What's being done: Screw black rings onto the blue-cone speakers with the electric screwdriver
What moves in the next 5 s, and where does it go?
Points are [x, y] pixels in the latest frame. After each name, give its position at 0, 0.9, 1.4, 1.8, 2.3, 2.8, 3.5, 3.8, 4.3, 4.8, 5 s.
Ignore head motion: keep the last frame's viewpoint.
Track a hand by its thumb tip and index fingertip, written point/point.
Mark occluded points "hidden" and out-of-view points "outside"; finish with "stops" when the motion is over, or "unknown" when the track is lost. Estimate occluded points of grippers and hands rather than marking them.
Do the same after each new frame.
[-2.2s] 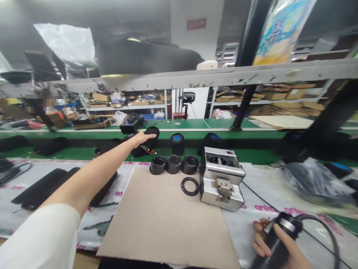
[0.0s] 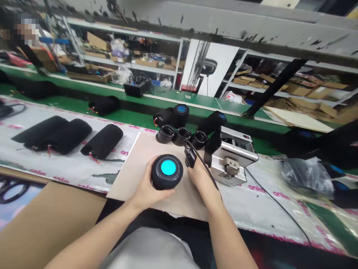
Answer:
black electric screwdriver: [191, 158] [206, 191] [216, 193] [221, 189] [204, 170] [194, 165] [194, 205] [197, 188] [246, 178] [200, 183] [199, 184]
black speaker with blue cone: [167, 172] [179, 182] [182, 183] [178, 184] [162, 177] [162, 178] [169, 183] [169, 184] [170, 185] stops
black plastic ring: [196, 160] [196, 160] [196, 160] [196, 160] [196, 160] [180, 170] [170, 180] [170, 181] [209, 161] [173, 183] [175, 183]
left hand: [174, 189]/[159, 157] [189, 200]/[170, 164] [190, 203]/[173, 168] [190, 202]/[170, 167] [174, 189]/[152, 160] [164, 196]/[158, 155] [177, 201]/[163, 162] [179, 204]/[161, 160] [178, 204]/[162, 163] stops
right hand: [187, 165]/[191, 159] [193, 195]/[195, 176] [191, 197]/[200, 174] [199, 179]/[205, 169] [194, 176]/[200, 164] [189, 173]/[190, 158] [185, 203]/[181, 183] [172, 209]/[182, 175] [204, 180]/[229, 153] [176, 198]/[182, 167] [177, 197]/[183, 169]

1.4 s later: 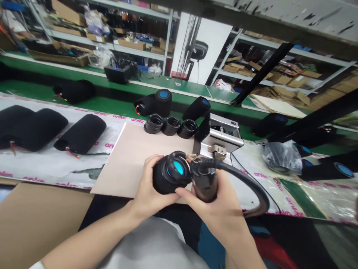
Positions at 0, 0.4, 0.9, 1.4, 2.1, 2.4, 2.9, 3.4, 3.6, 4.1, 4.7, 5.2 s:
black electric screwdriver: [204, 179] [208, 176] [194, 158] [184, 153] [181, 194] [185, 177] [233, 164] [188, 172] [187, 172] [187, 181] [188, 175] [251, 183]
black speaker with blue cone: [171, 173] [167, 173] [146, 168] [149, 169] [160, 173] [160, 174] [160, 176] [163, 175] [164, 175] [168, 175] [166, 175] [158, 177]
black plastic ring: [186, 149] [186, 149] [186, 149] [171, 160] [158, 171] [159, 172] [197, 148] [162, 173] [164, 172] [166, 173] [165, 173] [158, 176]
left hand: [179, 190]/[162, 158] [179, 190]/[158, 157] [163, 179]/[138, 151] [152, 187]/[145, 146] [165, 190]/[150, 152] [168, 193]/[148, 151] [167, 192]/[149, 153] [167, 193]/[151, 155] [168, 194]/[151, 155] [170, 196]/[151, 156] [172, 221]/[155, 148] [170, 193]/[156, 155]
right hand: [179, 186]/[189, 162] [187, 168]/[193, 157] [184, 164]/[190, 152] [179, 162]/[180, 147] [173, 192]/[167, 174] [159, 199]/[170, 164] [191, 168]/[217, 139] [163, 188]/[170, 156] [165, 187]/[171, 158] [163, 190]/[174, 159] [164, 188]/[175, 165] [228, 169]/[246, 165]

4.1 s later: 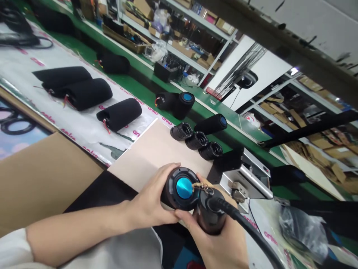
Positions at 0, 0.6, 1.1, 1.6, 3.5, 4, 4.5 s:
black electric screwdriver: [210, 211] [212, 205] [283, 253] [291, 239] hidden hidden outside
black speaker with blue cone: [181, 189] [182, 189] [179, 189] [177, 188] [212, 194] stops
black plastic ring: [183, 188] [184, 188] [181, 189] [179, 187] [217, 194] stops
left hand: [182, 215]/[178, 165] [183, 246]/[188, 161] [186, 213]/[184, 167] [183, 202]/[184, 167] [216, 216]/[219, 177] stops
right hand: [181, 207]/[200, 180] [182, 205]/[198, 186] [257, 221]/[279, 227] [277, 222]/[278, 218] unknown

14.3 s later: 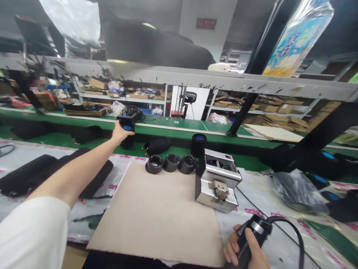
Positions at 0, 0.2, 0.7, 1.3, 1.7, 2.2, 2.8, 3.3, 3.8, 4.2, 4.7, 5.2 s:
black electric screwdriver: [251, 243] [253, 243] [161, 170] [164, 186] [166, 197] [179, 196] [208, 212] [186, 186] [162, 200] [175, 197] [176, 198] [169, 194]
black speaker with blue cone: [127, 134] [122, 136] [132, 199] [131, 216] [126, 215] [151, 212] [149, 208] [149, 207] [152, 210] stops
black plastic ring: hidden hidden hidden hidden hidden hidden [172, 198] [170, 198] [144, 205] stops
stack of black rings: [154, 164] [154, 164] [152, 165] [165, 175] [173, 181] [178, 183] [177, 186] stops
left hand: [137, 133]/[121, 120] [129, 139]/[114, 117] [137, 213]/[119, 180] [134, 237]/[113, 194] [132, 235]/[114, 193] [157, 228]/[144, 191] [162, 223]/[143, 179] [159, 221]/[147, 184] [159, 234]/[156, 190] [157, 238]/[153, 182] [158, 239]/[153, 181] [159, 239]/[151, 180]
right hand: [243, 225]/[236, 228] [244, 228]/[237, 230] [149, 173]/[152, 167] unknown

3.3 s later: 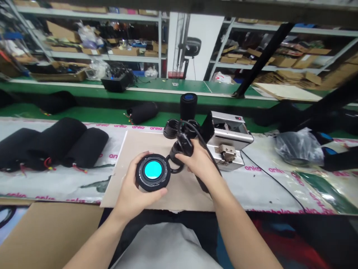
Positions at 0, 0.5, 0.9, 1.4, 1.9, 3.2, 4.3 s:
black electric screwdriver: [190, 152] [167, 168] [181, 164] [182, 165] [174, 161] [270, 181] hidden
black speaker with blue cone: [153, 173] [156, 176] [158, 173] [159, 173] [157, 174] [174, 187] [194, 176]
black plastic ring: [175, 164] [146, 176] [147, 174] [147, 174] [147, 175] [184, 187] [207, 176]
left hand: [164, 185]/[147, 153] [165, 196]/[158, 158] [164, 200]/[154, 150] [165, 201]/[154, 149] [166, 202]/[152, 148] [188, 200]/[179, 166] [208, 192]/[200, 158]
right hand: [177, 154]/[183, 141] [163, 192]/[150, 153] [162, 189]/[164, 150] [162, 187]/[165, 152] [165, 186]/[159, 153] [251, 171]/[255, 169] unknown

